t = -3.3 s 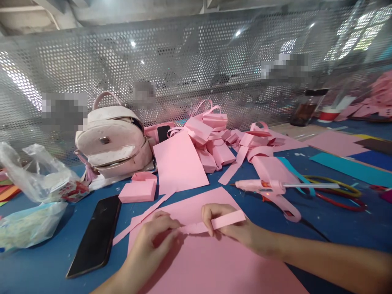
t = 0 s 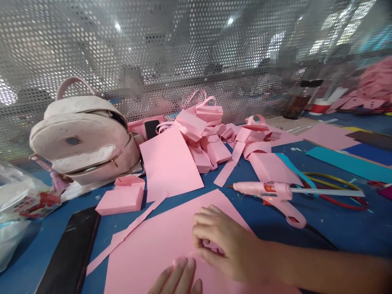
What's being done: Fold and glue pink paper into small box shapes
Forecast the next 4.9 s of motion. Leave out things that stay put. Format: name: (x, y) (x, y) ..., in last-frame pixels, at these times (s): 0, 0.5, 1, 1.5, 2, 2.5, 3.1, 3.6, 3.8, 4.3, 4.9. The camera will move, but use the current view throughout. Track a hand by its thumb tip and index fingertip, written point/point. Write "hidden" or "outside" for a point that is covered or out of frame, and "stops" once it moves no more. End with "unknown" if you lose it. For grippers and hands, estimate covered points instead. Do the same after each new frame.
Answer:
short pink paper strip: (197, 255) (195, 254) (192, 255) (190, 255) (192, 258) (192, 263) (190, 261) (191, 260) (191, 260) (196, 254) (194, 248)
right hand: (199, 250)/(208, 254) (197, 234)/(211, 242) (196, 255)/(207, 250) (191, 239)/(205, 248) (190, 251)/(208, 252) (192, 246)/(209, 251) (192, 253)/(213, 255) (191, 254)/(200, 250) (192, 253)/(198, 248) (223, 268)/(203, 255) (210, 284)/(200, 252)

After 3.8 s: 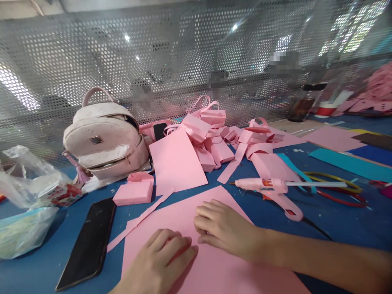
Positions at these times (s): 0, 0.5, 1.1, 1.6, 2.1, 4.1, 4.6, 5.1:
short pink paper strip: (197, 243) (200, 238) (199, 233) (194, 241) (191, 243) (199, 244) (198, 245) (195, 247)
pink hot glue gun: (271, 188) (271, 188) (271, 188) (271, 188) (271, 188) (271, 188) (257, 208) (234, 240)
left hand: (188, 267)/(197, 247) (190, 260)/(195, 245) (186, 255)/(197, 244) (178, 258)/(188, 247) (175, 263)/(184, 248) (182, 274)/(195, 260) (182, 277)/(195, 260) (180, 277)/(195, 258)
right hand: (197, 239)/(203, 234) (225, 251)/(207, 241) (213, 264)/(204, 237) (212, 273)/(202, 246) (213, 275)/(196, 241) (287, 204)/(287, 199) unknown

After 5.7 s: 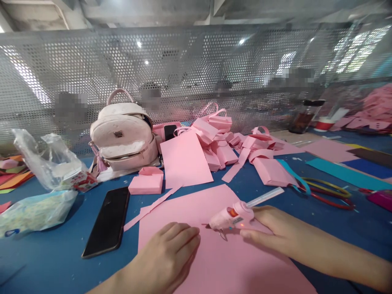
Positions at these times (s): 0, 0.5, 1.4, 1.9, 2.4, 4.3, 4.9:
pink hot glue gun: (236, 216) (237, 217) (241, 219) (243, 222) (248, 222) (277, 186) (277, 186)
right hand: (239, 229)/(219, 221) (239, 229)/(221, 221) (243, 234)/(222, 221) (245, 237)/(226, 223) (253, 238)/(239, 220) unknown

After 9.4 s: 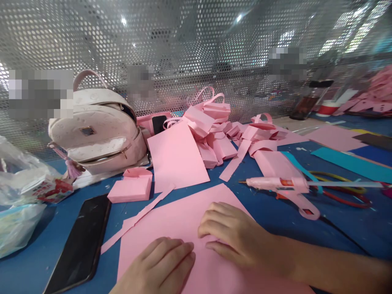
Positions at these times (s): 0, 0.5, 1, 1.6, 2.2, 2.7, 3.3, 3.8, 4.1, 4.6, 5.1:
short pink paper strip: (200, 243) (200, 244) (199, 244) (198, 243) (198, 243) (199, 243) (205, 240) (204, 240) (202, 238) (203, 249) (199, 253)
left hand: (183, 277)/(195, 254) (183, 277)/(195, 254) (183, 276)/(195, 255) (182, 274)/(195, 255) (182, 273)/(196, 254) (181, 273)/(195, 254) (183, 276)/(195, 254) (182, 272)/(195, 254) (183, 270)/(190, 243) (189, 261)/(190, 252) (189, 254)/(186, 242)
right hand: (205, 241)/(202, 243) (207, 242)/(203, 245) (206, 242)/(203, 245) (208, 235)/(205, 245) (212, 237)/(208, 249) (211, 236)/(207, 247) (210, 223)/(213, 233) (207, 225)/(208, 235) (205, 249)/(207, 232) (206, 245)/(212, 245) (206, 259)/(212, 252)

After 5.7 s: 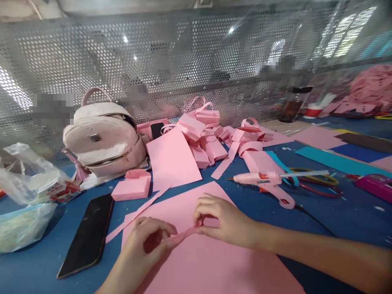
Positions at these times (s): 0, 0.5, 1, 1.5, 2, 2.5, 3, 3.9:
left hand: (174, 237)/(173, 237) (178, 247)/(173, 243) (176, 242)/(176, 242) (177, 238)/(176, 241) (177, 240)/(178, 247) (182, 243)/(180, 237) (175, 236)/(179, 244) (167, 237)/(181, 228)
right hand: (194, 231)/(199, 229) (195, 231)/(197, 230) (193, 232)/(195, 233) (194, 231)/(196, 233) (194, 232)/(196, 235) (194, 231)/(197, 233) (194, 230)/(196, 232) (199, 223)/(196, 227)

